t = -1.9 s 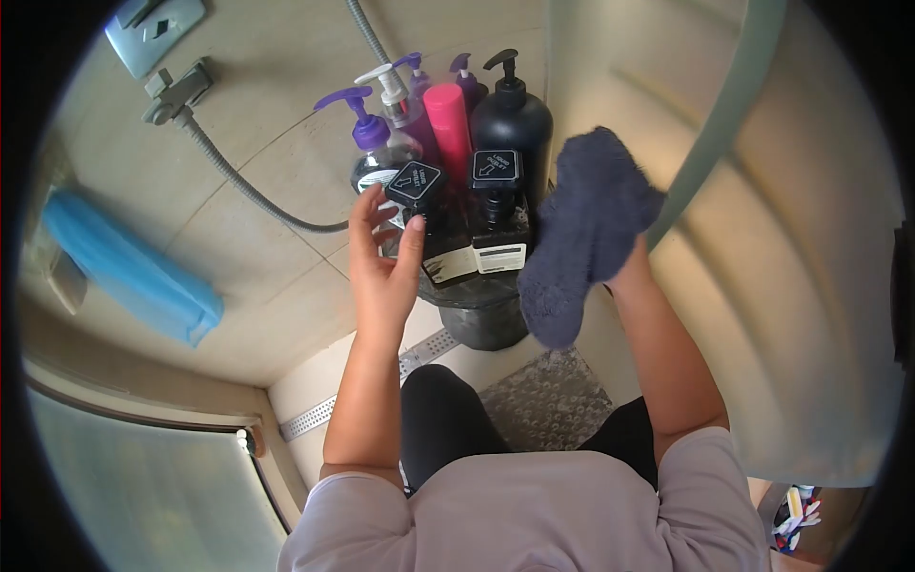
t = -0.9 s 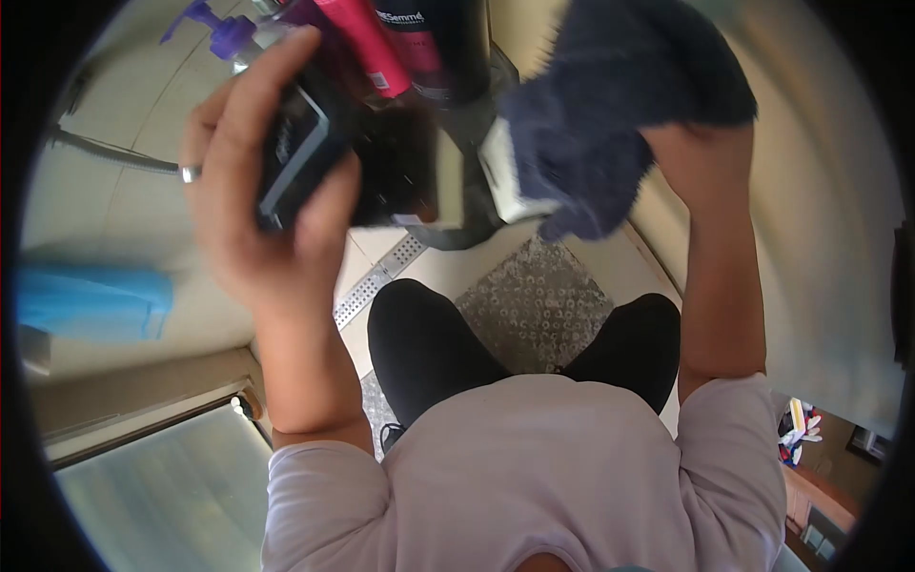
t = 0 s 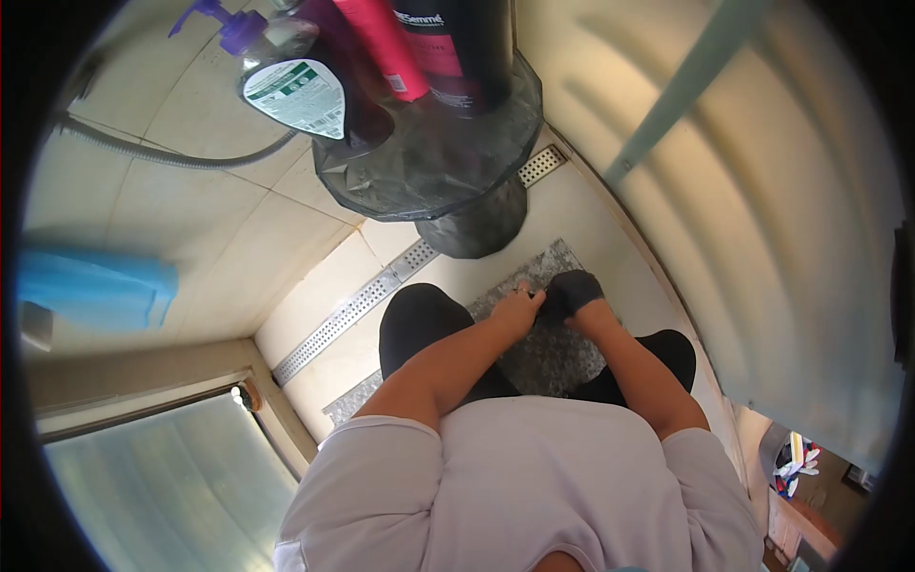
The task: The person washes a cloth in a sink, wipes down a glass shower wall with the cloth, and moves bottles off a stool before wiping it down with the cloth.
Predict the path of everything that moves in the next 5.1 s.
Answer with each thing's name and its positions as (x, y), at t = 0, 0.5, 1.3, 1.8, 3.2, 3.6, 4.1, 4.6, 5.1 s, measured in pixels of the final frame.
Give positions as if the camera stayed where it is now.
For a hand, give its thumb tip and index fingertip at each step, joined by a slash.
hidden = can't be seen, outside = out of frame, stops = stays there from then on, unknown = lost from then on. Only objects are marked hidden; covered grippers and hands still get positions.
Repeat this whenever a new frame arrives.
dark blue cloth: (573, 292) (603, 310) outside (569, 14) (605, 284) (624, 133) (411, 46) (424, 43) (471, 71)
clear soap bottle with purple pump: (300, 89) (300, 89) (314, 86) (305, 105) (552, 263) (536, 269) stops
large black shampoo bottle: (460, 50) (460, 50) (460, 50) (480, 27) (581, 260) (588, 265) stops
pink bottle: (383, 46) (383, 46) (383, 46) (383, 46) (383, 46) (383, 46) (369, 24) (376, 25) (451, 32)
slim dark navy pump bottle: outside outside outside outside outside outside outside outside (422, 18)
purple bottle with white pump: (332, 31) (332, 31) (332, 31) (332, 31) (332, 31) (332, 31) (325, 45) (331, 46) (314, 59)
purple bottle with purple pump: outside outside outside hidden hidden hidden outside outside (310, 12)
left hand: (530, 315)/(539, 298) (452, 148)/(422, 93) outside (221, 16)/(203, 26) (547, 266)/(540, 252) (498, 158)/(499, 152) outside outside outside
right hand: (565, 315)/(558, 292) (579, 333)/(576, 322) unknown

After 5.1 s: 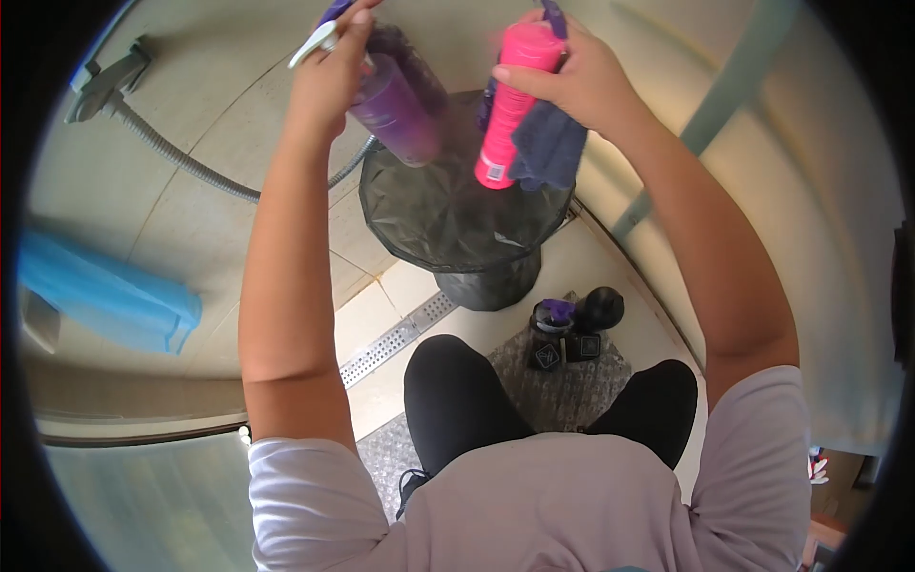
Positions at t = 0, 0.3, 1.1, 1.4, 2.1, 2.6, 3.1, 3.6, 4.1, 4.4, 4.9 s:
dark blue cloth: (548, 146) (672, 215) (645, 350) (641, 362) (646, 374) (672, 367) (645, 187) (464, 179) (425, 117) (435, 121) (539, 153)
pink bottle: (515, 103) (651, 160) (636, 325) (623, 335) (624, 348) stops
slim dark navy pump bottle: (496, 89) (629, 128) (650, 313) (632, 320) (646, 331) stops
purple bottle with white pump: (389, 109) (465, 115) (645, 242) (642, 266) (643, 304) (635, 305) stops
purple bottle with purple pump: (407, 64) (495, 69) (640, 212) (635, 235) (640, 275) (636, 258) (622, 266) stops
left hand: (367, 11)/(374, 6) outside (671, 235)/(667, 218) (664, 259)/(660, 238) (641, 311)/(654, 291) (638, 292)/(657, 269) (633, 195)/(619, 163) (359, 149)/(362, 146) (362, 155)/(345, 134) (369, 155)/(346, 130) (385, 151)/(374, 130)
right hand: (504, 75)/(520, 41) (661, 152)/(661, 100) (635, 333)/(642, 314) (624, 348)/(628, 325) (634, 362)/(637, 336) (667, 361)/(670, 344) (680, 164)/(686, 139) (409, 226)/(405, 184) (375, 177)/(372, 146) (396, 135)/(403, 107) (533, 165)/(514, 135)

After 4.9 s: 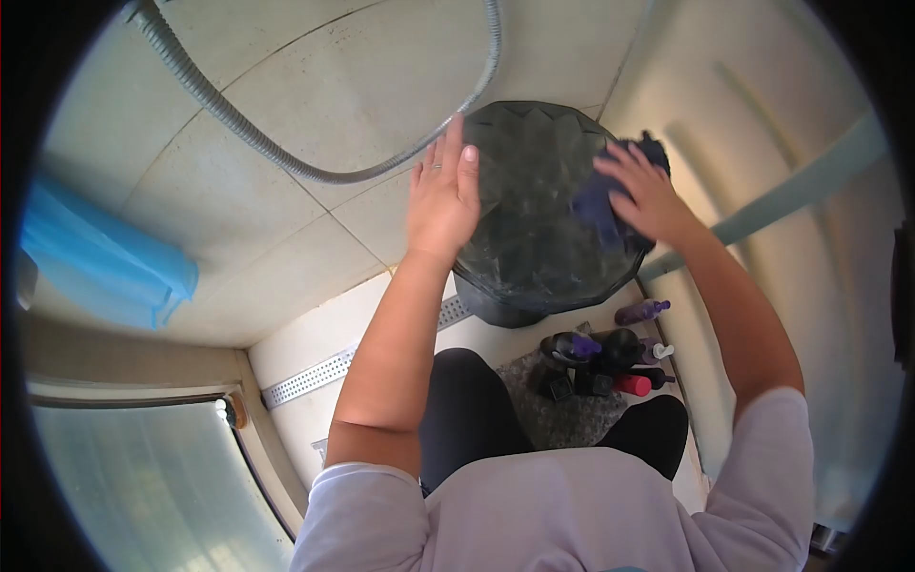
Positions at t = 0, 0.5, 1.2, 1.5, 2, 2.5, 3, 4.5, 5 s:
dark blue cloth: (618, 193) (556, 250) (608, 193) (619, 234) (621, 244) (579, 246) (495, 232) (642, 192) (582, 259)
dark faceted plastic stool: (543, 214) (543, 214) (543, 214) (543, 214) (543, 214) (543, 214) (543, 214) (543, 231) (491, 272)
left hand: (470, 151)/(453, 119) (495, 152)/(469, 124) (522, 173)/(493, 142) (523, 182)/(495, 147) unknown
right hand: (608, 204)/(595, 166) (569, 293)/(549, 251) (615, 201)/(611, 164) (634, 258)/(634, 222) (636, 247)/(640, 217) (549, 302)/(546, 264) (482, 242)/(465, 211) (640, 183)/(645, 155) (587, 229)/(616, 173)

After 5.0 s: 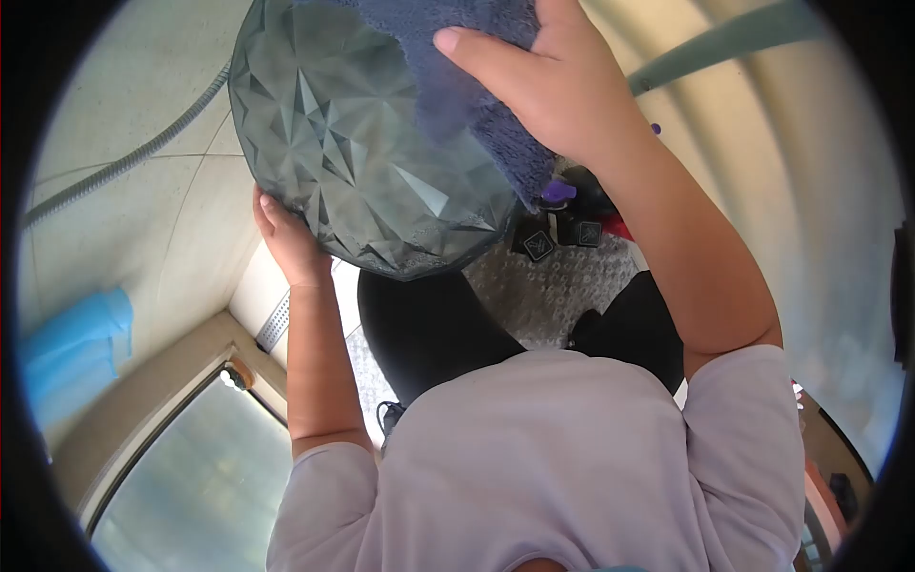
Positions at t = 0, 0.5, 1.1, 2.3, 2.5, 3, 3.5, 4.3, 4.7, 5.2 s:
dark blue cloth: (465, 79) (408, 79) (449, 175) outside (514, 32) (391, 81) (308, 142) (316, 158) outside (414, 97)
dark faceted plastic stool: (383, 136) (372, 153) (402, 191) (458, 76) (463, 79) (465, 78) (462, 75) (458, 80) (456, 88) (467, 80)
left hand: (264, 198)/(264, 179) (271, 209)/(259, 194) (297, 214)/(253, 211) (357, 144)/(330, 144) (359, 145)/(328, 147) (378, 149)/(333, 154) (384, 154)/(334, 154) (396, 163)/(347, 150) (379, 156)/(335, 160) (376, 152)/(333, 155)
right hand: (451, 28)/outside (410, 52)/outside (427, 125)/(465, 5) outside (524, 35)/(510, 9) (402, 84)/(383, 75) (304, 154)/(299, 150) (328, 179)/(304, 174) outside (468, 80)/(462, 77)

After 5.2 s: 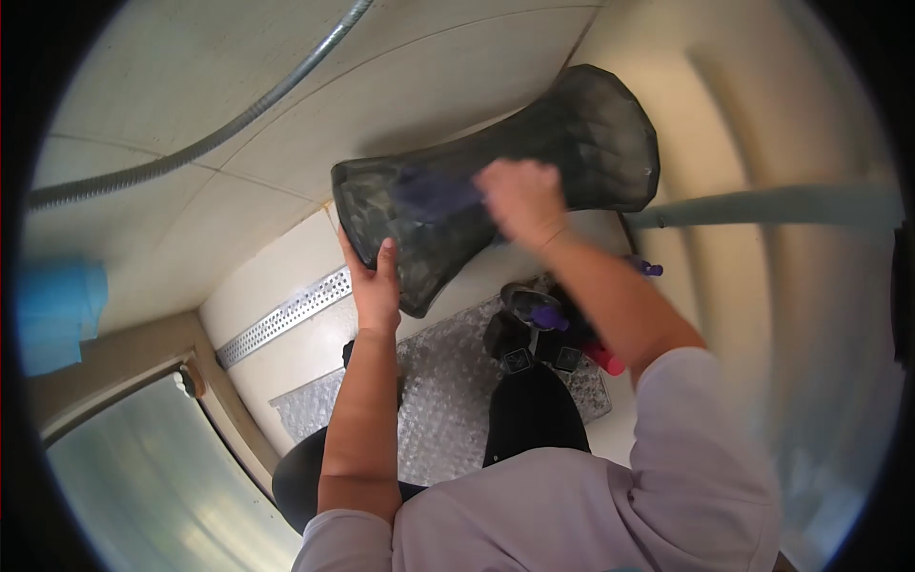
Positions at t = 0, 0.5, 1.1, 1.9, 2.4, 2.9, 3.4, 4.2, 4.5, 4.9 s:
dark blue cloth: (440, 193) (599, 116) (623, 140) (588, 110) (326, 204) (581, 89) (358, 229) (581, 134) (599, 141) (599, 133)
dark faceted plastic stool: (493, 183) (488, 179) (494, 176) (467, 206) (485, 189) (482, 184) (483, 176) (471, 183) (482, 180) (472, 191)
left hand: (390, 241)/(346, 225) (391, 242)/(345, 225) (387, 236)/(347, 225) (359, 251)/(333, 239) (331, 237)/(324, 226) (345, 214)/(338, 201) (337, 227)/(363, 216) (327, 216)/(344, 206) (418, 294)/(375, 272) (393, 283)/(370, 271)
right hand: (497, 192)/(492, 187) (628, 146)/(636, 116) (632, 174)/(658, 154) (596, 102)/(606, 74) (339, 245)/(325, 224) (600, 114)/(594, 91) (353, 215)/(344, 198) (616, 119)/(618, 105) (637, 138)/(640, 128) (638, 112)/(633, 110)

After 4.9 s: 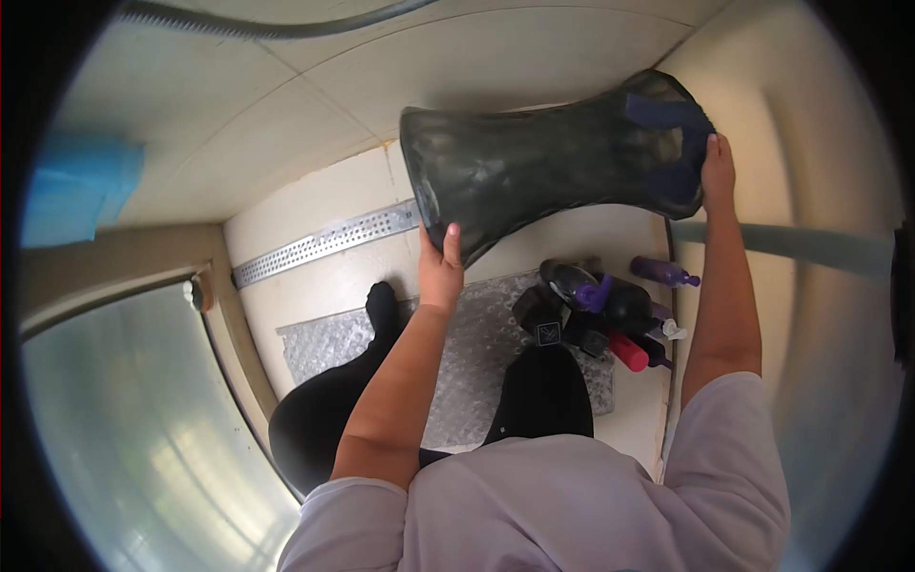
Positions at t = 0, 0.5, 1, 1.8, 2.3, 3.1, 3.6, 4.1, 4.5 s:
dark blue cloth: (672, 143) (527, 127) (610, 127) (666, 111) (436, 121) (669, 154) (641, 112) (381, 143) (636, 126)
dark faceted plastic stool: (550, 160) (543, 161) (546, 154) (562, 149) (571, 144) (560, 153) (539, 167) (553, 155) (539, 156)
left hand: (455, 226)/(430, 212) (402, 166)/(396, 165) (406, 152)/(400, 148) (425, 145)/(419, 136) (419, 145)/(424, 134) (474, 242)/(448, 226) (432, 225)/(403, 217) (404, 195)/(398, 181) (400, 182)/(397, 168)
right hand: (712, 134)/(707, 132) (534, 116)/(534, 105) (644, 120)/(632, 107) (695, 139)/(685, 114) (438, 182)/(431, 146) (688, 154)/(717, 142) (659, 100)/(669, 88) (406, 208)/(386, 180) (671, 124)/(661, 101)

